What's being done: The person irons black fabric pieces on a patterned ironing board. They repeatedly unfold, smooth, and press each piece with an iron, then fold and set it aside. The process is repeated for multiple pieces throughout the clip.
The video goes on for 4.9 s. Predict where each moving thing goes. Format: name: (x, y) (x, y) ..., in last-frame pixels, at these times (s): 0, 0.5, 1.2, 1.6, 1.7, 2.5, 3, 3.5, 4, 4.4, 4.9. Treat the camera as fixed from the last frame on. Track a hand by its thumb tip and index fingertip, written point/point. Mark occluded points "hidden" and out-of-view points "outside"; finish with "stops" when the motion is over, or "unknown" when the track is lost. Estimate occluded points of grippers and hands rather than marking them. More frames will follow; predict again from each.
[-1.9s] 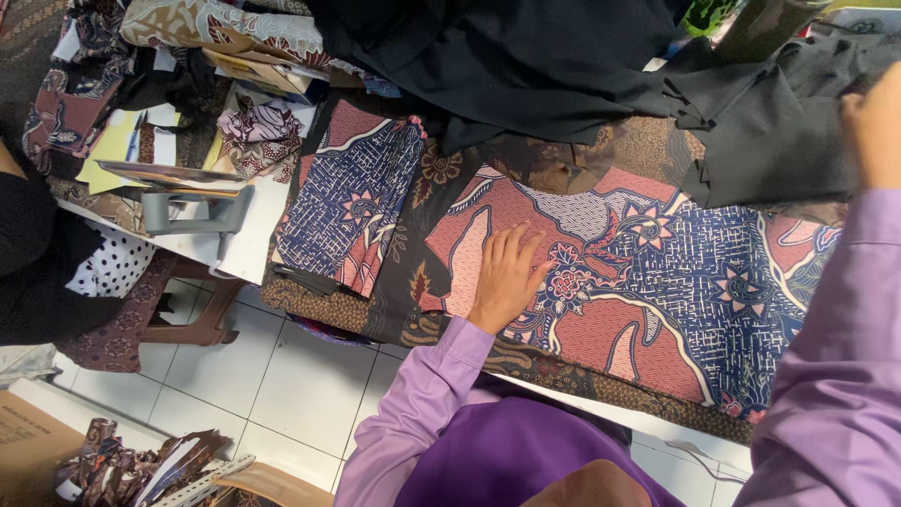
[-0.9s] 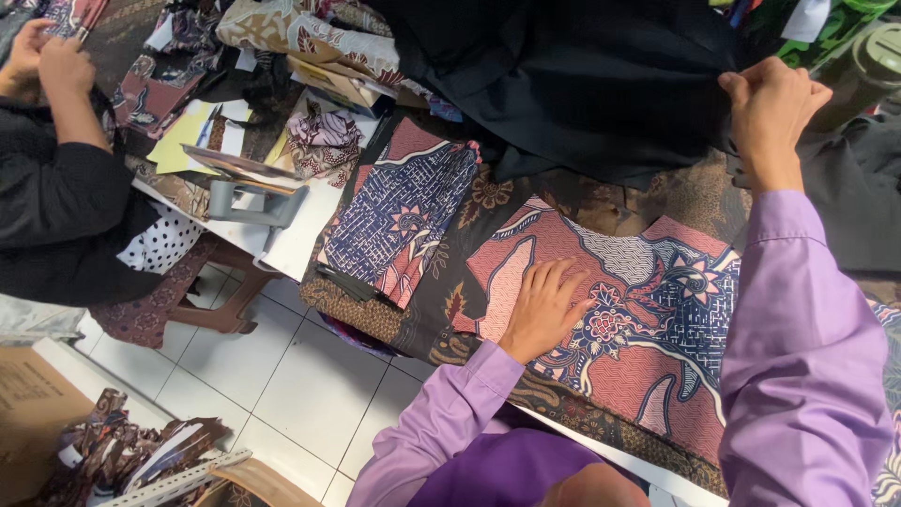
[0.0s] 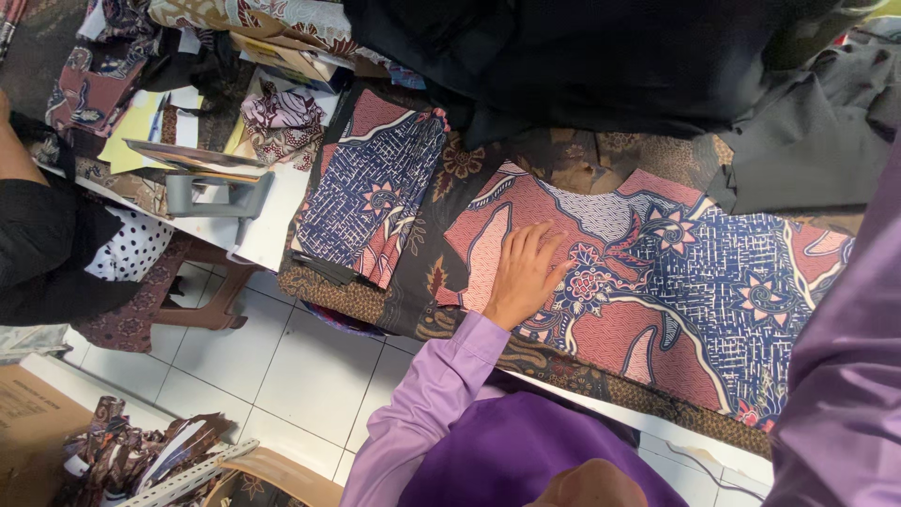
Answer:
black cut fabric panel: (625, 62) (667, 85) (617, 298) (694, 364) (732, 384) (885, 237) (858, 278) (763, 304) (731, 298) (722, 306) (730, 292)
crumpled dark grey fabric: (809, 141) (809, 141) (809, 141) (809, 141) (809, 141) (809, 141) (809, 141) (809, 141) (809, 141) (892, 174) outside
left hand: (570, 264)/(563, 234) (575, 266)/(569, 231) (613, 348)/(624, 332) (595, 375)/(603, 363) (580, 373)/(593, 358) (605, 101)/(643, 79) (516, 227)/(539, 208) (501, 286)/(514, 272) (494, 292)/(505, 288) (488, 290)/(499, 288) (495, 286)/(503, 281)

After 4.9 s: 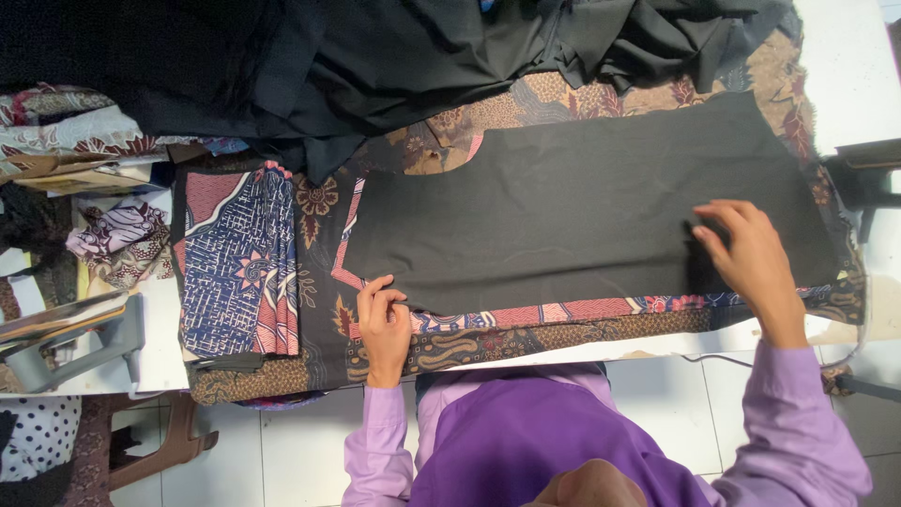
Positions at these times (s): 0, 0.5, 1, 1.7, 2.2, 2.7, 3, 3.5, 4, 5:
black cut fabric panel: (584, 211) (587, 221) (581, 223) (565, 216) (565, 228) (566, 219) stops
left hand: (395, 303)/(399, 296) (380, 320)/(381, 311) (361, 308)/(370, 296) (357, 216)/(357, 189) (378, 222)/(373, 193) (415, 250)/(391, 215) (459, 269)/(443, 230) (422, 240)/(397, 206) (438, 312)/(410, 275) (559, 350)/(568, 312)
right hand: (700, 231)/(703, 211) (737, 284)/(752, 262) (745, 275)/(760, 262) (721, 156)/(739, 135) (680, 179)/(700, 157) (688, 234)/(719, 202) (623, 239)/(636, 200) (615, 240)/(633, 200) (719, 259)/(766, 241) (636, 246)/(648, 212)

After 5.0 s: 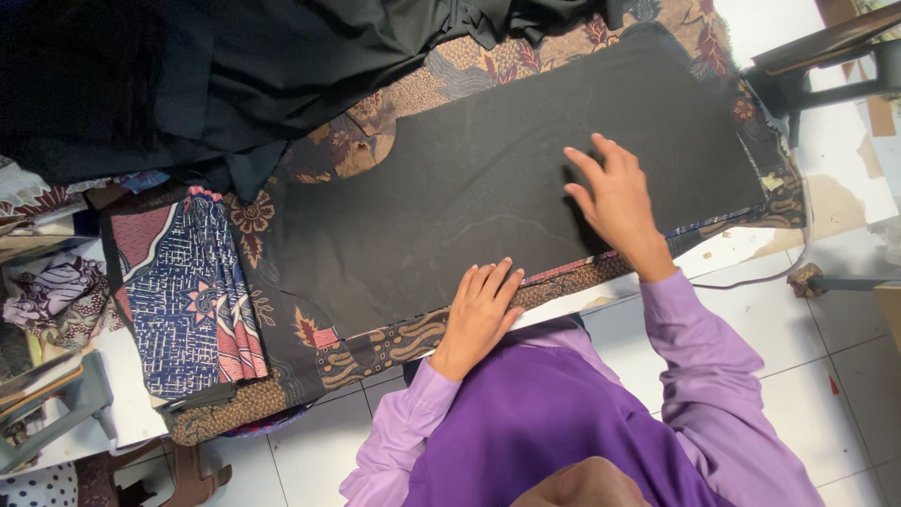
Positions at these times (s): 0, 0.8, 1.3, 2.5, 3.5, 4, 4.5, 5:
grey corded iron: (814, 77) (814, 77) (814, 77) (508, 107) (282, 194) (285, 232) (283, 263) (282, 266)
left hand: (521, 310)/(519, 271) (562, 302)/(561, 259) (564, 301)/(563, 259) (310, 298)/(282, 276) (282, 288)/(268, 277) (257, 302)/(256, 306) (248, 315)/(253, 318) (253, 314)/(257, 315)
right hand: (574, 190)/(576, 153) (676, 213)/(680, 186) (716, 203)/(727, 185) (490, 113)/(530, 84) (267, 209)/(278, 166) (278, 246)/(289, 209) (275, 270)/(288, 233) (275, 277)/(285, 241)

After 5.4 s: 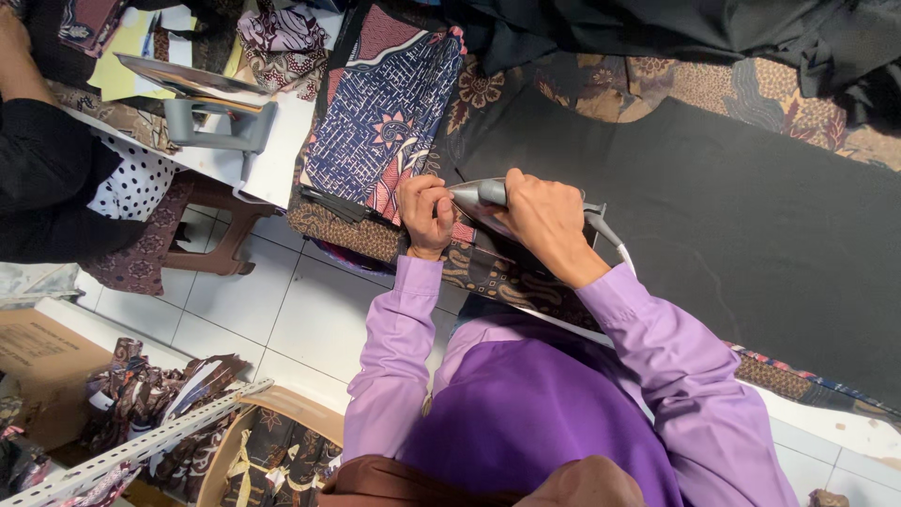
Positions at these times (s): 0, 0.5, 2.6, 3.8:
black cut fabric panel: (697, 225) (697, 225) (697, 225) (877, 295)
pink and navy batik panel: hidden hidden (679, 342) (699, 192)
grey corded iron: (518, 211) (528, 242) hidden hidden
left hand: (448, 196)/(445, 195) (445, 201)/(443, 197) (478, 231)/(464, 233) (503, 244)/(504, 210)
right hand: (486, 206)/(520, 196) (495, 247)/(528, 230) (823, 287)/(840, 281) (820, 226)/(799, 219)

